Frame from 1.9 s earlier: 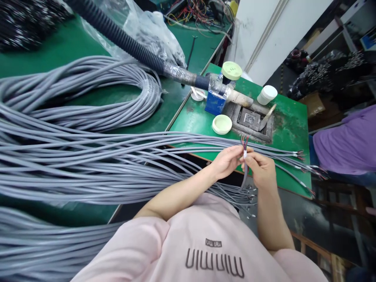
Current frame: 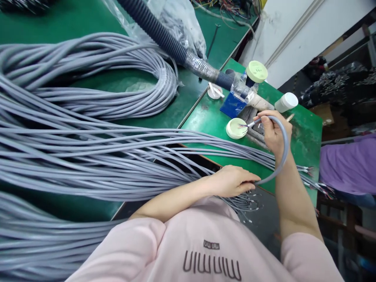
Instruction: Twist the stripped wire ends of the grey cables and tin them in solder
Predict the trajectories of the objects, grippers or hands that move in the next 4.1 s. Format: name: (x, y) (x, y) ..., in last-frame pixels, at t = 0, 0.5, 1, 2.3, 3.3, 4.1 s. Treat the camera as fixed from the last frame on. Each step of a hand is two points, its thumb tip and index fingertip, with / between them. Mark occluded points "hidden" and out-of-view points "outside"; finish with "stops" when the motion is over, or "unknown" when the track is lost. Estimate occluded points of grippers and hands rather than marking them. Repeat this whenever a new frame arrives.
grey cable with stripped wire ends: (286, 146) (273, 142) (305, 143) (257, 180) (258, 200) (260, 202)
left hand: (256, 188)/(265, 184) (255, 183)/(264, 181) (249, 164)/(255, 158) (264, 165)/(261, 177) (268, 182)/(269, 189) (268, 182)/(264, 185)
right hand: (264, 117)/(257, 116) (250, 115)/(246, 115) (297, 116)/(292, 115) (258, 196)/(250, 193) (257, 212)/(248, 208) (256, 212)/(254, 210)

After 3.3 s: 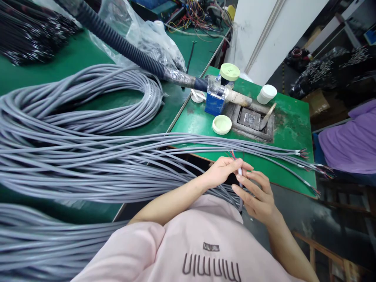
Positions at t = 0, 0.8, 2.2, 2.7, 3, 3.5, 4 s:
grey cable with stripped wire ends: (241, 180) (244, 182) (246, 189) (247, 190) (247, 190) (252, 192) (254, 190)
left hand: (244, 160)/(252, 169) (246, 161)/(247, 167) (252, 163)/(242, 172) (257, 167)/(242, 175) (258, 169)/(242, 176) (258, 170)/(245, 173) (255, 162)/(247, 161)
right hand: (244, 193)/(233, 189) (244, 194)/(238, 189) (248, 192)/(245, 184) (245, 181)/(240, 185) (245, 181)/(241, 185) (249, 177)/(242, 184) (251, 176)/(244, 183)

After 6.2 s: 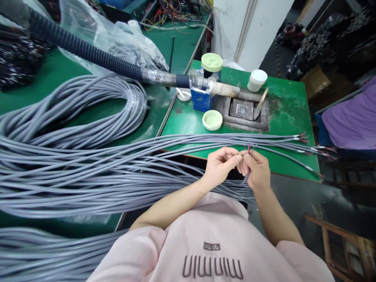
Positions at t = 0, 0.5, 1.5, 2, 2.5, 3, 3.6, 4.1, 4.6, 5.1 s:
grey cable with stripped wire ends: (247, 177) (244, 168) (238, 168) (246, 146) (244, 140) (260, 132) (261, 132) (260, 132) (263, 131) (268, 147)
left hand: (244, 156)/(239, 157) (236, 150)/(235, 149) (234, 150)/(232, 150) (218, 145)/(220, 145) (220, 147)/(222, 147) stops
right hand: (244, 155)/(244, 166) (242, 152)/(240, 150) (238, 149)/(236, 147) (223, 114)/(230, 120) (213, 116)/(218, 119) (238, 107)/(246, 109) (247, 106)/(250, 107) (246, 107)/(249, 107) (249, 104)/(254, 106) (261, 122)/(269, 132)

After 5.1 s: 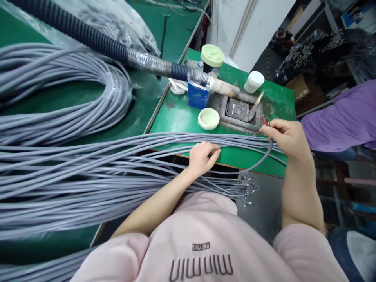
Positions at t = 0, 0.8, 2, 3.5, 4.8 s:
grey cable with stripped wire ends: hidden hidden (293, 178) (252, 168) (243, 151)
left hand: (219, 150)/(219, 150) (228, 151)/(225, 149) (243, 157)/(242, 150) (242, 157)/(237, 157) (212, 139)/(212, 137)
right hand: (263, 128)/(269, 138) (228, 182)/(221, 174) (281, 180)/(277, 168) (242, 167)/(240, 152) (215, 116)/(225, 123)

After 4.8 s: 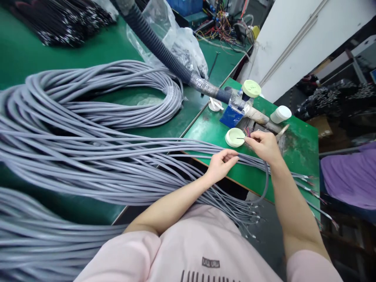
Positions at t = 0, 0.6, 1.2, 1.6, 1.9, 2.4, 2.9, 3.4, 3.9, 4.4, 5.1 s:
grey cable with stripped wire ends: (267, 177) (255, 178) (263, 169) (276, 169) (279, 171) (277, 173) (279, 172) (281, 170) (260, 188) (264, 189) (256, 201)
left hand: (239, 158)/(238, 155) (238, 152)/(237, 152) (243, 173)/(244, 172) (243, 171)/(244, 171) (244, 172)/(244, 172) (244, 172)/(244, 172) (244, 172)/(243, 172) (243, 172)/(244, 172) (256, 170)/(254, 164) (262, 185)/(261, 183) (263, 192)/(258, 195)
right hand: (246, 138)/(254, 147) (242, 143)/(246, 152) (241, 135)/(242, 138) (261, 132)/(262, 133) (270, 136)/(272, 137) (268, 136)/(270, 138) (270, 136)/(272, 137) (272, 135)/(274, 139) (255, 165)/(254, 172) (266, 179)/(264, 167) (264, 179)/(260, 185)

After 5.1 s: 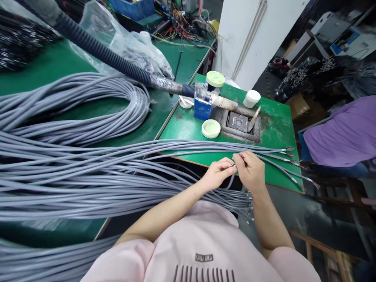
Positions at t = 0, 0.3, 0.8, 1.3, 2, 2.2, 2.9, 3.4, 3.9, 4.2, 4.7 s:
grey cable with stripped wire ends: (232, 179) (227, 180) (227, 185) (217, 170) (263, 149) (257, 142) (245, 139) (262, 131) (261, 133) (260, 132) (270, 135)
left hand: (237, 169)/(236, 173) (235, 169)/(235, 176) (234, 174)/(236, 180) (218, 153)/(222, 157) (217, 151)/(218, 150) (215, 153)/(216, 153) (215, 152)/(217, 152) stops
right hand: (234, 157)/(233, 163) (242, 148)/(238, 158) (232, 161)/(230, 161) (230, 163)/(226, 155) (243, 129)/(237, 121) (233, 115)/(229, 113) (216, 110)/(215, 112) (238, 103)/(235, 103) (249, 105)/(248, 107) (248, 106)/(247, 107) (252, 113)/(248, 111)

